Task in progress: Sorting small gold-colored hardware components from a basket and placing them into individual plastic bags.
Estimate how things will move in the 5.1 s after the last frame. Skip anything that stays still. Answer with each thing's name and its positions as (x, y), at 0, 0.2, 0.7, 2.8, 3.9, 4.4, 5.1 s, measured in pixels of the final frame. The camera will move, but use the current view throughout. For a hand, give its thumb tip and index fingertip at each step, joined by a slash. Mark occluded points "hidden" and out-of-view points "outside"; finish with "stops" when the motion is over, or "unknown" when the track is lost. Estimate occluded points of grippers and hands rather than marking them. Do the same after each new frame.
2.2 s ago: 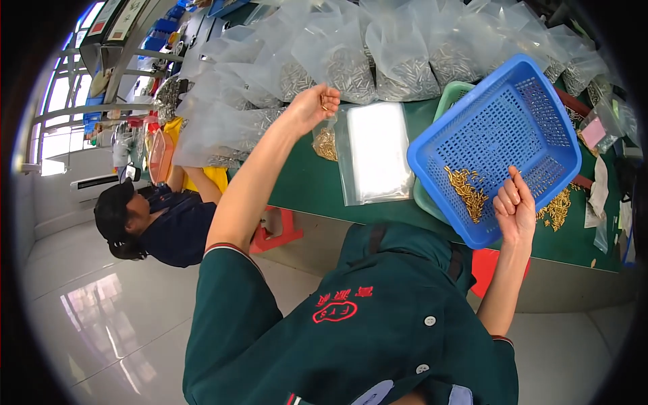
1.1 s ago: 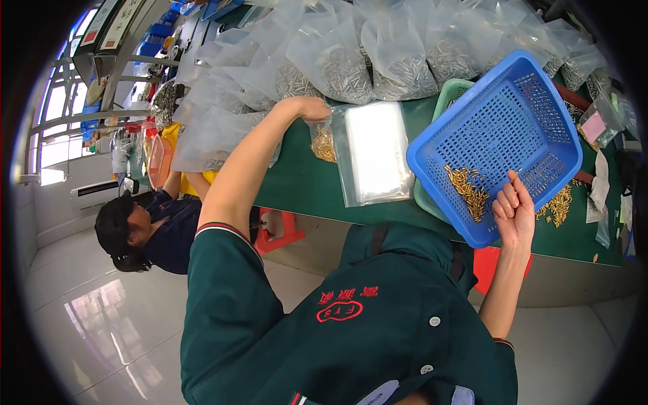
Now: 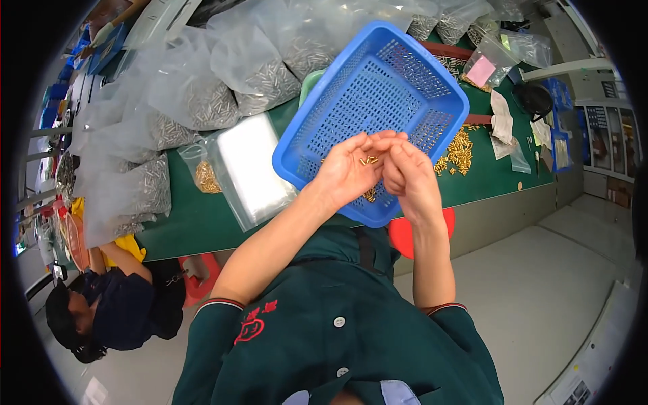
handful of gold pins: (402, 174) (408, 173) (400, 186) (387, 153) (406, 168) stops
small batch of gold pins: hidden hidden hidden hidden (344, 156) (319, 163) (186, 138)
left hand: (364, 133)/(390, 135) (355, 132)/(383, 131) (359, 137)/(390, 135) (302, 126)/(331, 130) (343, 136)/(373, 127) (313, 141)/(332, 142) (192, 132)/(195, 140)
right hand: (394, 147)/(376, 149) (400, 155)/(385, 143) (388, 162)/(366, 150) (390, 143)/(377, 135) (410, 142)/(395, 133) (404, 143)/(391, 133) (399, 148)/(391, 140)

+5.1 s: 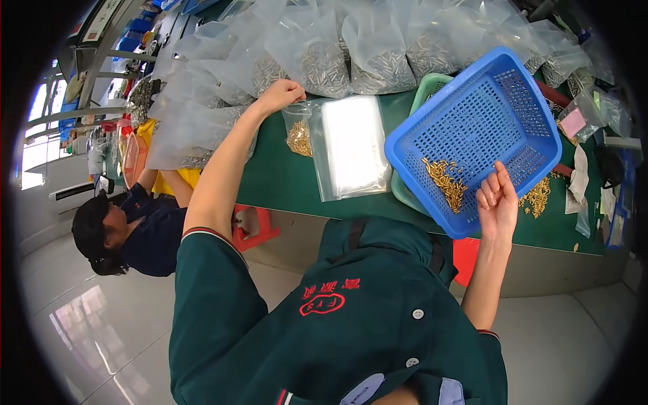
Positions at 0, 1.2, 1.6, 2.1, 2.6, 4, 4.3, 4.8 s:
handful of gold pins: (496, 197) (494, 200) (498, 209) (519, 203) (494, 189) (482, 197) (475, 184) (464, 166)
small batch of gold pins: hidden (465, 179) (467, 182) (458, 179) (306, 95) hidden hidden hidden
left hand: (299, 92)/(300, 100) (467, 152)/(496, 159) (469, 153)/(494, 163) (457, 147)/(487, 160) (309, 73)/(316, 88) (466, 154)/(490, 162) (472, 143)/(499, 150) (467, 136)/(497, 141)
right hand: (499, 174)/(494, 163) (487, 186)/(478, 158) (488, 191)/(480, 159) (521, 178)/(516, 157) (496, 175)/(492, 163) (485, 187)/(464, 170) (459, 199)/(443, 172) (556, 201)/(527, 163)

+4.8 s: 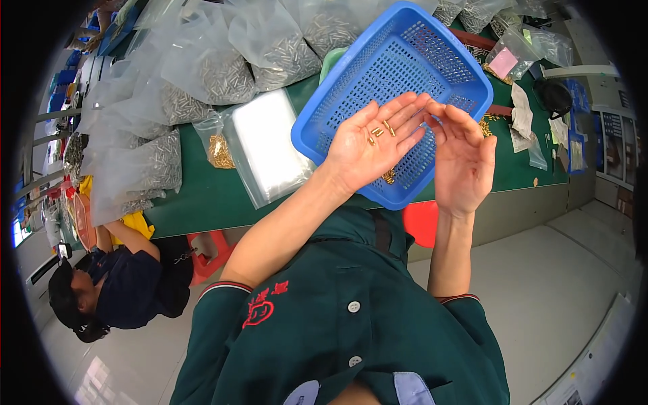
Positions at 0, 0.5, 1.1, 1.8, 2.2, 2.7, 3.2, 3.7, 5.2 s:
handful of gold pins: (380, 132) (231, 134) (209, 115) hidden hidden hidden hidden hidden hidden
handful of gold pins: hidden hidden hidden hidden hidden hidden (364, 149) (386, 143) hidden
left hand: (374, 100)/(410, 95) (225, 116)/(236, 121) (220, 113)/(212, 115) (226, 120)/(214, 140) (216, 114)/(209, 125) (331, 173)/(325, 180) (350, 183)/(347, 201) (335, 142)/(357, 158) (395, 130)/(429, 141)
right hand: (494, 140)/(448, 108) (458, 127)/(432, 125) (446, 130)/(424, 131) (398, 139)/(390, 138) (376, 161)/(371, 140) (363, 159)/(367, 150) (353, 156)/(363, 150) (383, 128)/(373, 131) (402, 134)/(390, 132)

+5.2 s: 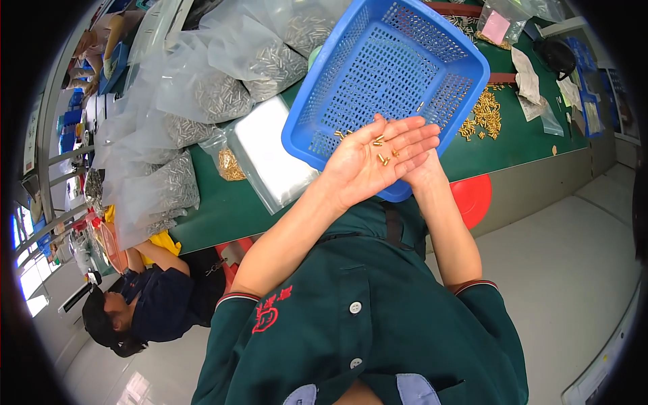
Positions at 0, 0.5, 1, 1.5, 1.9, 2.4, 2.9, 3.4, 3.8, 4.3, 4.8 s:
handful of gold pins: hidden hidden (408, 147) (401, 145) (398, 146) (398, 147) (405, 140) (406, 142) (394, 153) (406, 136) (395, 141)
small batch of gold pins: (384, 151) (378, 148) (294, 170) (200, 131) (210, 143) hidden hidden hidden hidden hidden hidden
small batch of gold pins: hidden hidden hidden hidden hidden hidden hidden (368, 137) (369, 139) (319, 146) (266, 160)
left hand: (381, 117)/(419, 122) (372, 114)/(413, 115) (284, 145)/(297, 148) (201, 133)/(210, 130) (208, 150)/(214, 153) (211, 153)/(222, 154) (257, 127)/(288, 121) (356, 115)/(384, 110) (357, 115)/(386, 111) (295, 125)/(336, 107) (243, 150)/(266, 131)
right hand: (398, 120)/(383, 120) (403, 118)/(387, 118) (406, 126)/(397, 120) (397, 126)/(388, 120) (394, 127)/(385, 122) (393, 129)/(384, 123) (404, 113)/(389, 113) (392, 121)/(374, 121) (383, 129)/(364, 131) (402, 117)/(394, 109) (390, 125)/(381, 117)

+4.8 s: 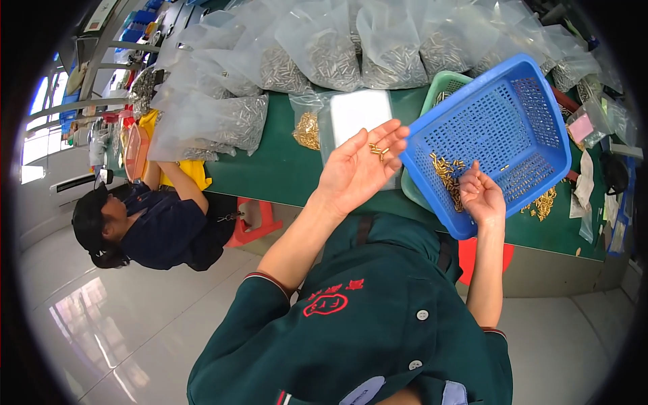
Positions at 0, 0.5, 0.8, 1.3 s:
small batch of gold pins: (379, 151) (299, 92) (299, 100) hidden
left hand: (362, 130)/(391, 125) (300, 91)/(306, 93) (296, 108)/(295, 112) (296, 116)/(296, 117)

